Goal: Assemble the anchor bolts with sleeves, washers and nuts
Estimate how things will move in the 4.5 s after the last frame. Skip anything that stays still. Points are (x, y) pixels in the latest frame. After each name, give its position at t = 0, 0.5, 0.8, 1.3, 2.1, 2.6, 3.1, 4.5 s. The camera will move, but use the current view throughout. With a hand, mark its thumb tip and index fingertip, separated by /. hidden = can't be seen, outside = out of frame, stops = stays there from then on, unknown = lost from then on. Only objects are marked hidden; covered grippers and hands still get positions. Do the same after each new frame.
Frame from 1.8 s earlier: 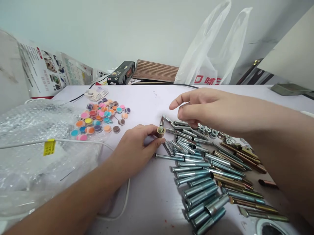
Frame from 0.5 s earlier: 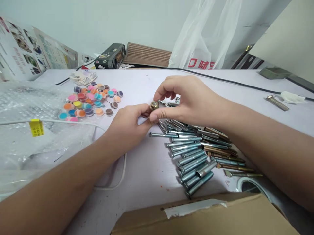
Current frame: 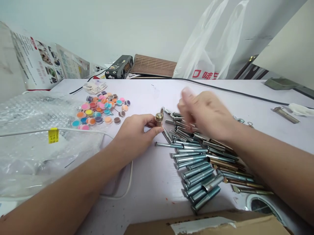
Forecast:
brass anchor bolt with sleeve and nut: (159, 119) (162, 120) (160, 121) (165, 119) hidden hidden (292, 114) (292, 114)
left hand: (163, 127)/(162, 129) (163, 129)/(162, 130) (163, 129)/(162, 130) (168, 130)/(164, 120) (160, 126)/(158, 128) (161, 127)/(159, 128) (159, 138)/(165, 132) (161, 147)/(165, 146)
right hand: (172, 85)/(194, 127) (186, 86)/(190, 121) (163, 119)/(162, 130) (166, 114)/(164, 120) (286, 112)/(275, 111) (276, 105)/(269, 108) (224, 107)/(221, 112) (218, 128)/(214, 128)

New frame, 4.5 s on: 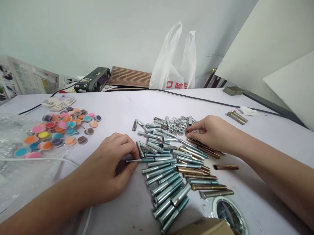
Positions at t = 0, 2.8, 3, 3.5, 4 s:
brass threaded bolt: hidden hidden hidden (118, 163) (120, 156)
brass sleeve: (189, 170) hidden (200, 147) (124, 151) (129, 156)
brass flat washer: hidden hidden (195, 125) (132, 155) (123, 161)
silver bolt: (139, 160) (139, 144) hidden hidden hidden
left hand: (132, 165)/(135, 164) (221, 184)/(216, 165) (205, 159)/(193, 147) (132, 157)/(129, 169) (131, 162)/(122, 173)
right hand: (190, 134)/(186, 135) (200, 132)/(193, 135) (201, 127)/(193, 126) (139, 158)/(132, 165) (127, 162)/(125, 167)

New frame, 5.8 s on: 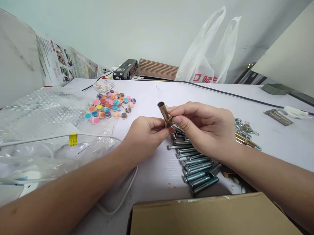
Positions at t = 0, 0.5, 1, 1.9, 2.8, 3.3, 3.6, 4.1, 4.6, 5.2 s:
brass threaded bolt: (168, 127) (167, 128) (163, 128) (163, 126) (162, 124) (158, 121) stops
brass sleeve: (164, 112) (162, 112) (166, 115) (162, 127) (161, 126) (158, 124) stops
brass flat washer: (171, 120) (171, 121) (184, 108) (164, 121) (162, 123) (159, 119) stops
small spring washer: hidden hidden hidden hidden hidden hidden hidden hidden (213, 116) (162, 115)
left hand: (177, 130)/(174, 134) (177, 128)/(173, 133) (173, 130)/(174, 128) (172, 128)/(169, 133) (171, 128)/(170, 131) (169, 127)/(166, 124) (168, 126)/(165, 126) (168, 128)/(165, 129) (169, 128)/(165, 129) (169, 127)/(167, 131)
right hand: (175, 119)/(170, 119) (174, 121)/(169, 121) (177, 103)/(181, 111) (165, 118)/(161, 123) (196, 90)/(199, 107) (208, 109)/(211, 116) (204, 121)/(199, 123) (208, 125)/(205, 129) (216, 116)/(220, 121) (166, 119)/(158, 122)

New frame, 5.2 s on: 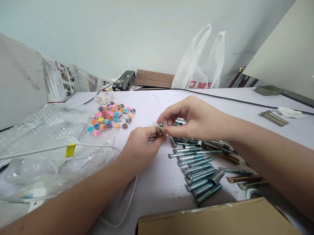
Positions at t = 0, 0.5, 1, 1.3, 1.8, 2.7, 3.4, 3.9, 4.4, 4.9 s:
brass threaded bolt: (159, 131) (159, 131) (160, 132) (161, 132) (161, 134) (158, 131) (160, 130) (161, 135) (165, 132) (166, 133)
brass sleeve: (158, 134) hidden hidden hidden hidden hidden hidden (160, 136) (164, 134) (165, 134)
brass flat washer: (159, 131) (159, 131) (160, 132) (160, 133) (161, 134) (158, 130) hidden hidden (168, 131) (164, 133)
small spring washer: (161, 125) (159, 127) (160, 128) (162, 129) (161, 131) (160, 126) (161, 126) (164, 129) (169, 130) (170, 130)
left hand: (169, 136)/(167, 140) (166, 135)/(162, 145) (165, 137)/(166, 144) (164, 138)/(159, 149) (166, 138)/(168, 143) (165, 137)/(164, 146) (164, 137)/(163, 146) (166, 138)/(167, 142) (168, 137)/(172, 141) (162, 138)/(166, 144)
right hand: (165, 129)/(157, 133) (161, 133)/(151, 123) (167, 127)/(155, 132) (163, 132)/(164, 130) (170, 128)/(153, 132) (164, 128)/(166, 129) (163, 128)/(165, 128) (171, 128)/(164, 130) (179, 120)/(164, 131) (172, 123)/(181, 134)

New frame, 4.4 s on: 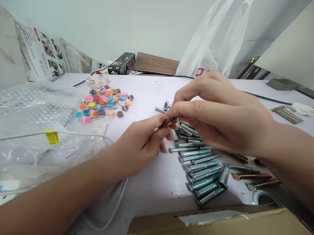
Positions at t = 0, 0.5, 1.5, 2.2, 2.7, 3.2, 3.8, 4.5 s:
brass threaded bolt: (167, 123) (167, 124) (153, 128) (147, 117) (151, 120) (151, 123) (162, 121) (162, 124)
brass sleeve: (165, 124) (166, 124) (150, 130) (145, 121) (149, 123) (149, 125) (160, 123) (160, 126)
brass flat washer: (170, 121) (165, 123) (155, 128) (149, 115) (154, 117) (155, 118) (164, 120) (165, 123)
small spring washer: (173, 119) (173, 120) (157, 126) (150, 112) (155, 115) (157, 116) (168, 117) (168, 120)
thin metal ring washer: hidden hidden hidden hidden hidden (222, 119) (170, 114) (170, 119)
left hand: (170, 128)/(174, 134) (162, 130)/(166, 136) (155, 116)/(141, 139) (150, 104)/(139, 132) (153, 106)/(140, 134) (150, 117)/(143, 134) (160, 112)/(153, 138) (160, 113)/(151, 139)
right hand: (188, 107)/(166, 120) (176, 112)/(185, 125) (253, 103)/(258, 103) (224, 115)/(228, 123) (220, 114)/(226, 123) (222, 111)/(227, 123) (173, 116)/(167, 115) (186, 104)/(205, 140)

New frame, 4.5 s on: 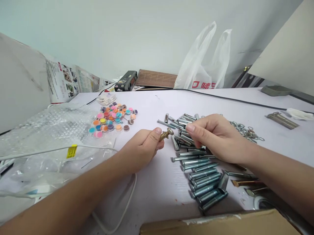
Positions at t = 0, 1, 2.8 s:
brass threaded bolt: (164, 135) (167, 140) (163, 143)
brass sleeve: (162, 137) (165, 140) (160, 144)
brass flat washer: (166, 134) (170, 138) (164, 143)
small spring washer: (169, 132) (171, 138) (165, 142)
thin metal ring washer: (171, 131) (172, 137) (166, 143)
left hand: (162, 126)/(155, 149) (166, 130)/(155, 153) (165, 132)/(149, 154)
right hand: (180, 123)/(201, 149) (177, 135)/(173, 144) unknown

